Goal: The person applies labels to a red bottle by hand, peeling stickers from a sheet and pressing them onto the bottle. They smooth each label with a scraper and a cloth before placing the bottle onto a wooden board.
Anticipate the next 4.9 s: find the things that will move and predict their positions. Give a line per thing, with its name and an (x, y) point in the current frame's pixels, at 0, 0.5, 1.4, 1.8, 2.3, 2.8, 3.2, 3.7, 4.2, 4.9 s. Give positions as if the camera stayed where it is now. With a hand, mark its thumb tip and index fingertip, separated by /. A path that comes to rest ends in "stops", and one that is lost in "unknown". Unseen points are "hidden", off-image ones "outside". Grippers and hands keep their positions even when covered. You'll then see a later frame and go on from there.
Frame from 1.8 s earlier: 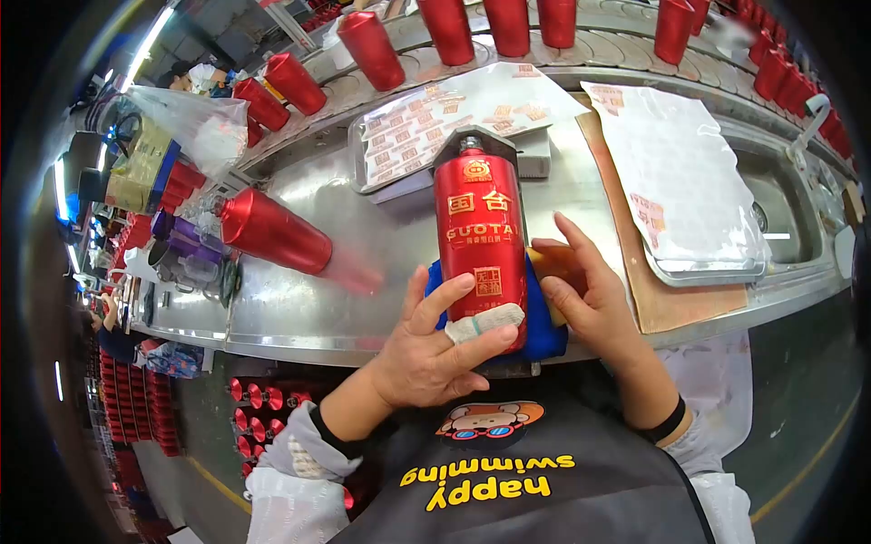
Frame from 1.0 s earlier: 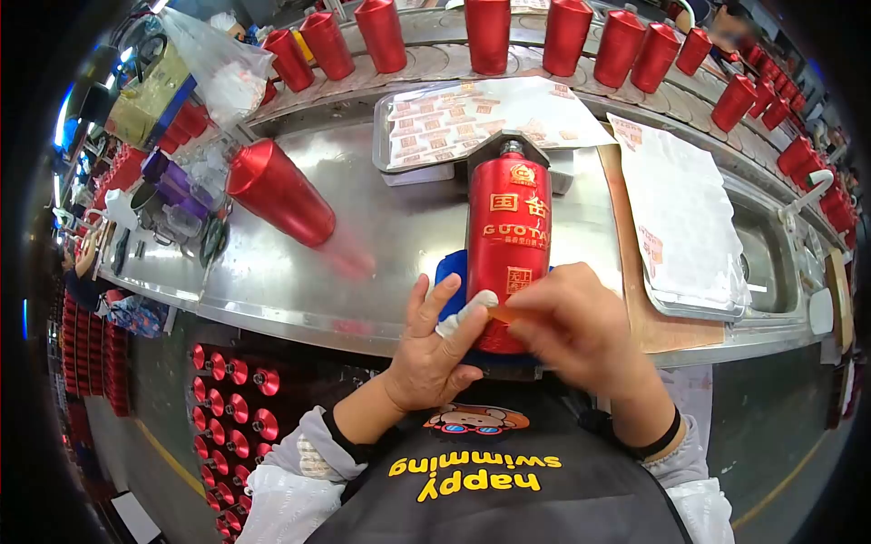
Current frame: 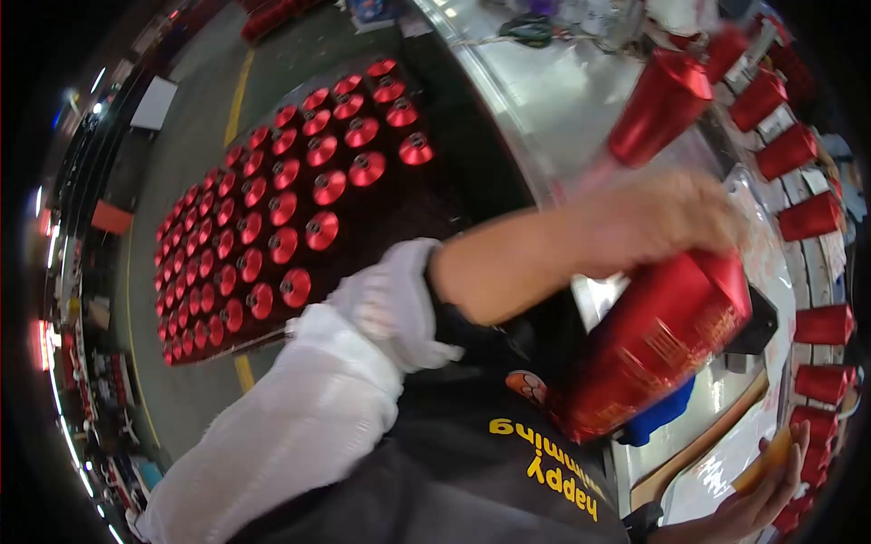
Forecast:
red bottle with gold labels: (653, 340) (369, 221) hidden hidden hidden hidden hidden hidden hidden hidden
red metallic bottle: hidden hidden (832, 314) (834, 285) (784, 365) (713, 343) (719, 348) stops
yellow plastic scraper: (766, 460) (742, 425) hidden hidden hidden hidden hidden hidden hidden hidden
clear label with gold lettering: (770, 394) (770, 394) (770, 394) (770, 394) (770, 394) (770, 394) (778, 374) (745, 461) (737, 477) (771, 410)
left hand: (731, 250)/(735, 256) (359, 194)/(351, 182) (371, 195)/(355, 179) (461, 128)/(464, 86) (799, 319)/(801, 308) (760, 311)/(744, 318) (755, 338)/(749, 288) (755, 334)/(748, 285) (755, 330)/(749, 288) (762, 318)/(749, 314)
right hand: (784, 470)/(798, 439) (771, 433)/(782, 396) unknown

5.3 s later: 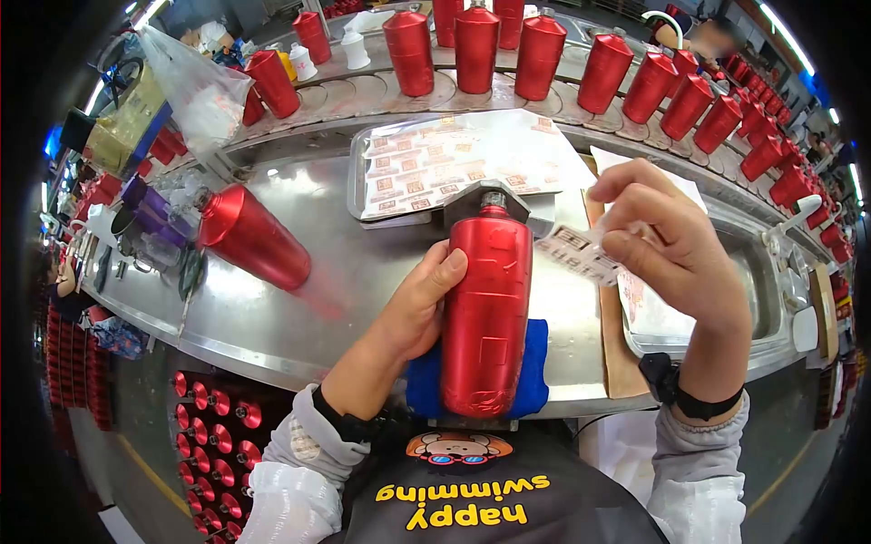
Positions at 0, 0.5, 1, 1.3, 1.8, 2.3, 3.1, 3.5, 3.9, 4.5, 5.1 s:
red metallic bottle: (486, 313) (484, 312) (477, 307) (460, 298) (468, 295) (478, 286) (468, 293) (467, 289) (466, 289) (469, 288) (469, 282)
clear label with gold lettering: (580, 254) (498, 275) (490, 280) (475, 275) (510, 261) (635, 206) (481, 266) (478, 269) (477, 269) (559, 223) (629, 210)
left hand: (460, 250)/(487, 239) (491, 288)/(445, 220) (470, 273)/(444, 223) (452, 268)/(432, 217) (449, 264)/(433, 215) (453, 254)/(450, 216) (440, 254)/(439, 220) (458, 266)/(437, 218) (452, 250)/(438, 213) (439, 245)/(444, 213) (442, 243)/(443, 212)
right hand: (603, 243)/(612, 235) (509, 249)/(522, 243) (493, 246)/(512, 239) (477, 240)/(496, 234) (521, 225)/(538, 223) (641, 194)/(647, 196) (487, 232)/(506, 228) (481, 230)/(496, 227) (476, 231)/(495, 229) (579, 187)/(589, 195) (625, 190)/(631, 189)

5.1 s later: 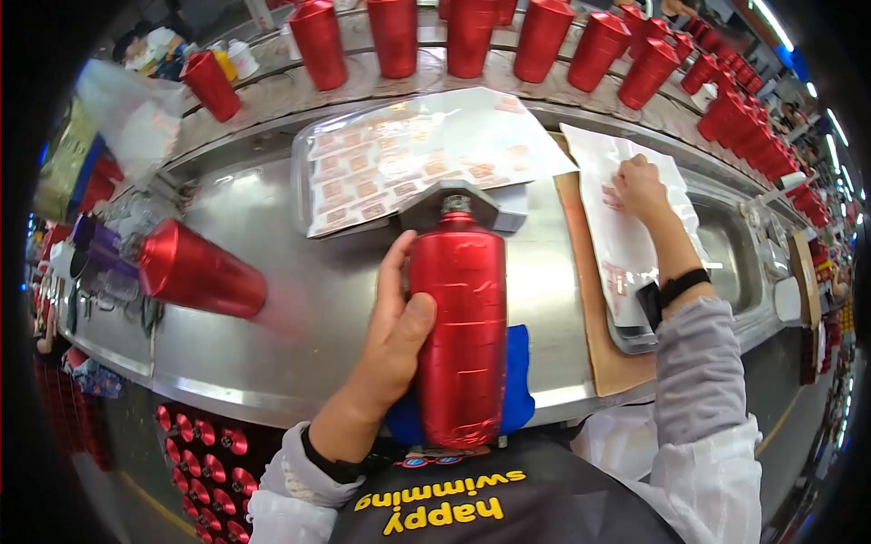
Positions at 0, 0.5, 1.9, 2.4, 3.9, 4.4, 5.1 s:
clear label with gold lettering: (616, 199) (482, 322) (462, 310) (464, 307) (464, 308) (464, 304) (463, 312)
left hand: (423, 294)/(416, 234) (395, 292)/(411, 241) (436, 299)/(414, 237) (435, 296)/(415, 236) (445, 316)/(409, 234) (464, 319)/(408, 209) (445, 263)/(435, 191)
right hand: (614, 177)/(618, 176) (492, 270)/(512, 258) (463, 270)/(487, 261) (501, 286)/(496, 246) (496, 322)/(501, 236) (487, 332)/(504, 236) (506, 310)/(481, 274)

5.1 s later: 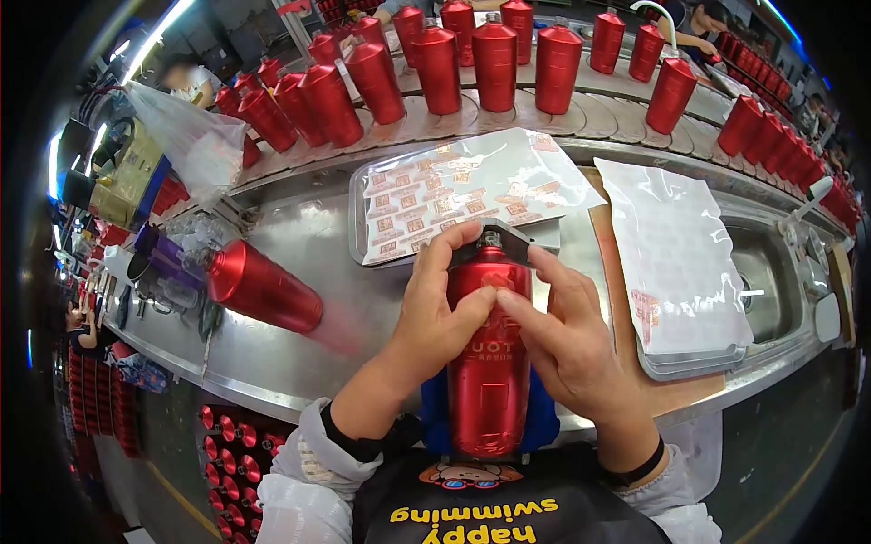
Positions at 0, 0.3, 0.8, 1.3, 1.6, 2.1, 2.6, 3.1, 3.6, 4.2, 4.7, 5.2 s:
yellow plastic scraper: hidden hidden (570, 304) (545, 323) (552, 323) (532, 294) (553, 340) (566, 289) (557, 292) stops
left hand: (478, 288)/(471, 227) (483, 270)/(475, 238) (483, 306)/(501, 258) (497, 320)/(512, 255) (510, 366)/(530, 299) (467, 328)/(475, 264) (477, 327)/(469, 252) (470, 271)/(477, 263) (473, 268)/(486, 259) (475, 268)/(486, 258) (486, 272)/(497, 262) (505, 281)/(502, 253)
right hand: (530, 330)/(503, 296) (534, 313)/(523, 271) (571, 297)/(575, 259) (555, 304)/(554, 287) (554, 307)/(556, 286) (533, 277)/(531, 258) (557, 322)/(555, 300) (558, 257)/(551, 241) (550, 264)/(541, 250) (548, 263)/(540, 248) (548, 261)/(542, 247) (555, 263)/(547, 249)

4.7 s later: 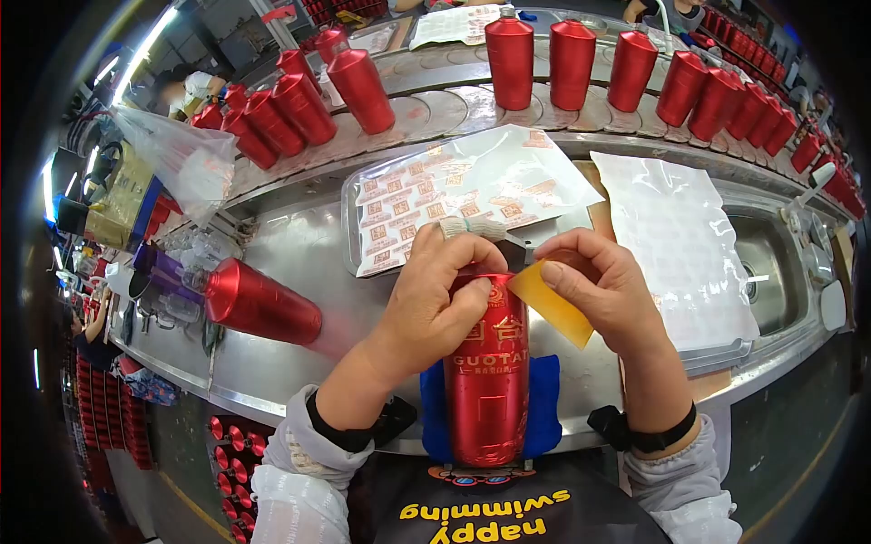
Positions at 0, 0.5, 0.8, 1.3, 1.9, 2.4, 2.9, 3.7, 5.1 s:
yellow plastic scraper: (553, 302) (550, 304) (544, 298) (534, 289) (567, 291) (548, 314) (547, 319) hidden hidden
left hand: (480, 284)/(491, 273) (500, 292)/(496, 263) (459, 275)/(470, 261) (459, 273)/(469, 259) (483, 287)/(474, 265) (487, 290)/(475, 258) (497, 294)/(482, 262) (472, 283)/(469, 258) (469, 327)/(489, 282)
right hand: (544, 271)/(538, 255) (551, 273)/(543, 257) (549, 293)/(535, 255) (488, 290)/(507, 245) (563, 272)/(563, 219) (550, 286)/(534, 262) (549, 295)/(533, 271) (539, 334)/(505, 299) (594, 310)/(590, 263)

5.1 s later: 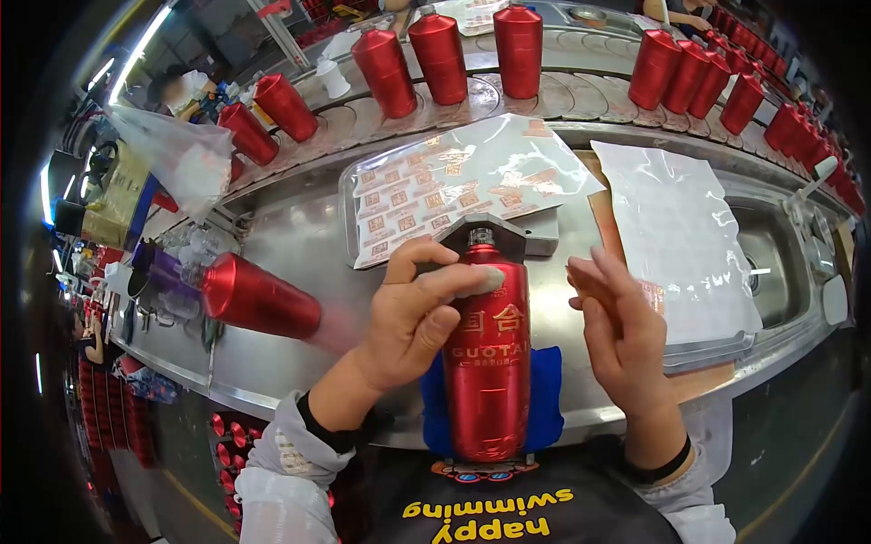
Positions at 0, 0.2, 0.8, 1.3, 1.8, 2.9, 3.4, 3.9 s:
yellow plastic scraper: hidden (575, 309) (570, 312) (535, 272) (564, 289) (448, 399) (500, 347) (516, 357)
left hand: (467, 317)/(488, 271) (474, 313)/(491, 259) (494, 322)/(505, 263) (481, 363)/(498, 310) (510, 386)/(523, 322) (494, 451)/(444, 375) (499, 442)/(438, 354) (496, 438)/(440, 353)
right hand: (596, 300)/(592, 251) (582, 297)/(588, 251) (579, 289)/(580, 265) (534, 243)/(534, 233) (565, 261)/(571, 253) (477, 417)/(475, 407) (518, 362)/(513, 354) (521, 334)/(524, 323)

